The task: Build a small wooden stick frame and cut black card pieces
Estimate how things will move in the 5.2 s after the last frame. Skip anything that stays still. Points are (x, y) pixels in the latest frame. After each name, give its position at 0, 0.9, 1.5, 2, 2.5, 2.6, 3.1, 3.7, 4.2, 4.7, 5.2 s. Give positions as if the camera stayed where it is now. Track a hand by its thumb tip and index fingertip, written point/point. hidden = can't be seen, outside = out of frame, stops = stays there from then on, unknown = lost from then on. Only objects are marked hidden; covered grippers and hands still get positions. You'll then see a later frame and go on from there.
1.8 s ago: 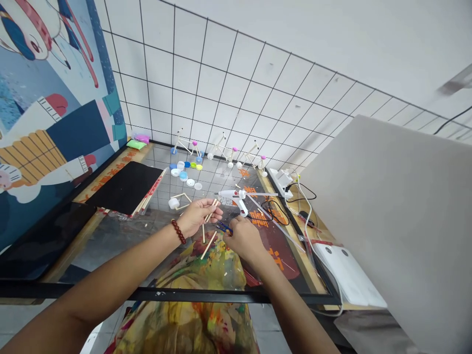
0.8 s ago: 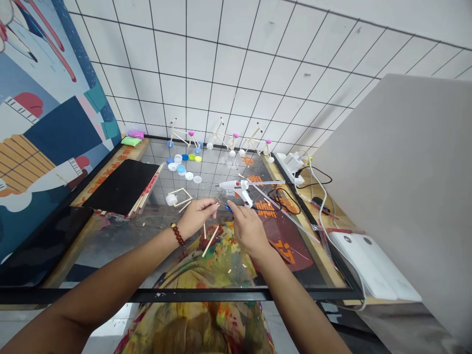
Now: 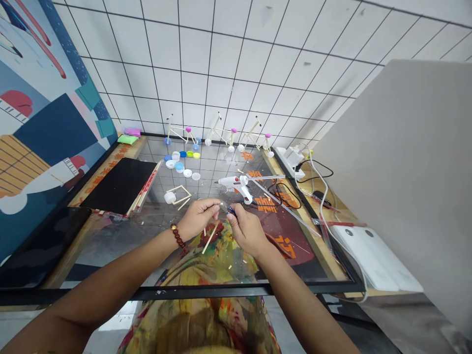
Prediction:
bunch of short wooden sticks: (218, 206) (219, 207) (219, 205) (221, 208) (221, 210) (222, 210) (220, 211) (222, 210) (222, 223) (223, 220) (226, 211)
small blue snips: (229, 210) (229, 211) (228, 211) (231, 211) (232, 213) (232, 213) (231, 214) (232, 213) (233, 223) (234, 217) (237, 213)
left hand: (222, 206)/(221, 215) (223, 207)/(217, 219) (225, 204)/(225, 207) (223, 207)/(221, 216) (224, 208)/(222, 218) (226, 210)/(223, 219) (224, 211)/(220, 222) (223, 211)/(224, 215) (226, 225)/(221, 228) (230, 216)/(224, 226) (228, 211)/(225, 216)
right hand: (229, 214)/(228, 213) (229, 216)/(225, 217) (228, 216)/(225, 215) (230, 215)/(228, 217) (230, 217)/(231, 223) (230, 219)/(231, 224) (229, 219)/(230, 224) (231, 217)/(231, 223) (233, 227)/(235, 235) (234, 221)/(237, 230) (237, 217)/(237, 226)

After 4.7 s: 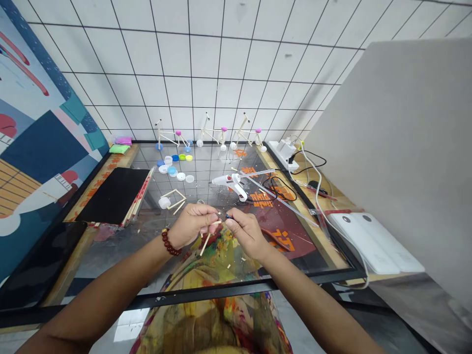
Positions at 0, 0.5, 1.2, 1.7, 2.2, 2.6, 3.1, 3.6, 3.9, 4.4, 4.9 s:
bunch of short wooden sticks: (216, 220) (218, 211) (216, 210) (219, 213) (215, 217) (219, 212) (218, 209) (220, 210) (219, 213) (214, 214) (217, 217)
small blue snips: (227, 216) (230, 212) (228, 211) (226, 213) (225, 218) (228, 213) (233, 209) (229, 212) (226, 213) (232, 207) (236, 213)
left hand: (222, 216)/(218, 226) (220, 211)/(218, 216) (219, 209)/(220, 208) (218, 212)/(221, 215) (220, 215)/(216, 223) (218, 214)/(217, 214) (221, 208)/(225, 209) (220, 212)/(222, 212) (219, 213)/(221, 218) (219, 208)/(222, 207) (224, 213)/(223, 207)
right hand: (227, 220)/(231, 229) (229, 216)/(231, 225) (223, 215)/(226, 219) (224, 218)/(224, 224) (223, 223)/(227, 231) (225, 218)/(230, 227) (235, 208)/(234, 215) (224, 216)/(225, 220) (223, 219)/(226, 224) (229, 210)/(230, 217) (220, 212)/(222, 213)

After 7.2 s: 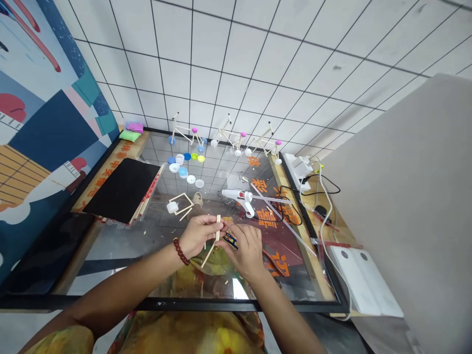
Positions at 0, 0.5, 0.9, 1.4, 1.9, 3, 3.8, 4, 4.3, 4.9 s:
bunch of short wooden sticks: (218, 227) (222, 228) (229, 237) (220, 222) (209, 249) stops
small blue snips: (231, 240) (234, 243) (234, 243) (234, 243) (234, 243) (238, 232) (218, 226) (215, 224) (214, 225) (232, 234)
wooden stick frame with white cap: (181, 206) (181, 206) (181, 206) (181, 206) (181, 206) (212, 204) (210, 204) (211, 206) (212, 209) (209, 203)
left hand: (226, 224)/(225, 221) (230, 234)/(227, 234) (232, 241)/(232, 248) (214, 224)/(219, 229) (180, 214)/(181, 198) (210, 218)/(204, 206) (205, 217)/(201, 212) (203, 218)/(203, 215) (203, 220)/(206, 219) (206, 215)/(199, 202)
right hand: (222, 238)/(226, 226) (220, 245)/(224, 221) (235, 235)/(231, 236) (261, 253)/(258, 245) (249, 248)/(247, 243) (239, 242)/(238, 227) (219, 238)/(216, 218) (216, 236)/(213, 219) (215, 235)/(211, 220) (233, 243)/(229, 231)

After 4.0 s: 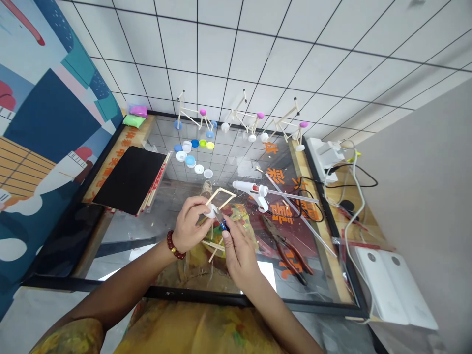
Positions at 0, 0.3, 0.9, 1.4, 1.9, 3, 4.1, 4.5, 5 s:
bunch of short wooden sticks: (214, 245) (214, 245) (214, 245) (214, 245) (214, 245) (216, 237) (197, 206) (203, 204) (197, 199)
small blue snips: (223, 223) (223, 224) (243, 234) (242, 236) hidden hidden hidden hidden hidden
wooden stick frame with white cap: (220, 201) (221, 204) (218, 197) (218, 198) (221, 204) (185, 218) (178, 204) stops
left hand: (210, 215)/(210, 213) (211, 217)/(214, 217) (214, 212)/(207, 197) (206, 201)/(218, 202) (209, 203)/(224, 211) (197, 208)/(201, 210) (186, 192)/(188, 187) (185, 216)/(185, 185) (183, 214)/(186, 192)
right hand: (225, 235)/(221, 215) (223, 234)/(220, 217) (243, 241)/(239, 228) (249, 241)/(244, 231) (229, 221)/(226, 212) (225, 237)/(223, 238) (214, 206)/(206, 205) (215, 205)/(212, 203) (206, 198)/(202, 199)

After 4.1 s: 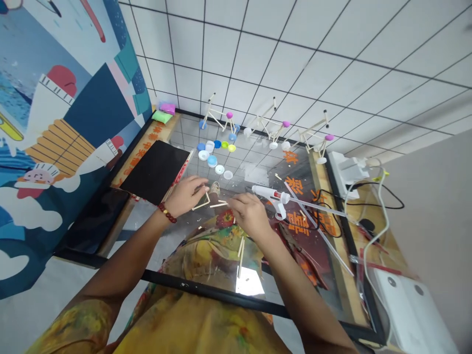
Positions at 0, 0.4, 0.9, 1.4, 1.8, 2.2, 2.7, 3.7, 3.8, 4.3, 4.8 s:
left hand: (210, 188)/(211, 184) (205, 212)/(208, 182) (203, 210)/(208, 189) (203, 210)/(210, 190) (201, 193)/(204, 176) (200, 194)/(199, 174) (204, 205)/(207, 188) (200, 208)/(205, 188) stops
right hand: (234, 206)/(226, 204) (235, 206)/(231, 203) (226, 198)/(222, 198) (223, 196)/(217, 196) (246, 202)/(240, 192) (240, 209)/(234, 205) (227, 197)/(225, 196) stops

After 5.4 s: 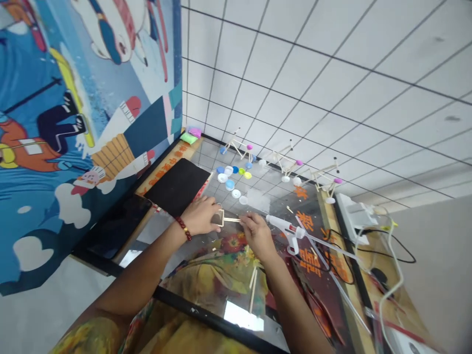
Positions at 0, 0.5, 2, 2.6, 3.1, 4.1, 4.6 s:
bunch of short wooden sticks: (232, 219) (232, 219) (250, 256) (246, 238) (253, 251) (245, 237) (244, 247)
left hand: (218, 231)/(221, 214) (216, 232)/(222, 204) (260, 255)/(257, 263) (256, 244)/(252, 249) (261, 258)/(257, 267) (253, 237)/(249, 238) (244, 248)/(242, 254)
right hand: (243, 223)/(237, 218) (250, 230)/(245, 225) (252, 239)/(247, 241) (242, 255)/(258, 222) (255, 245)/(252, 246) (251, 244)/(254, 239) (249, 245)/(247, 247)

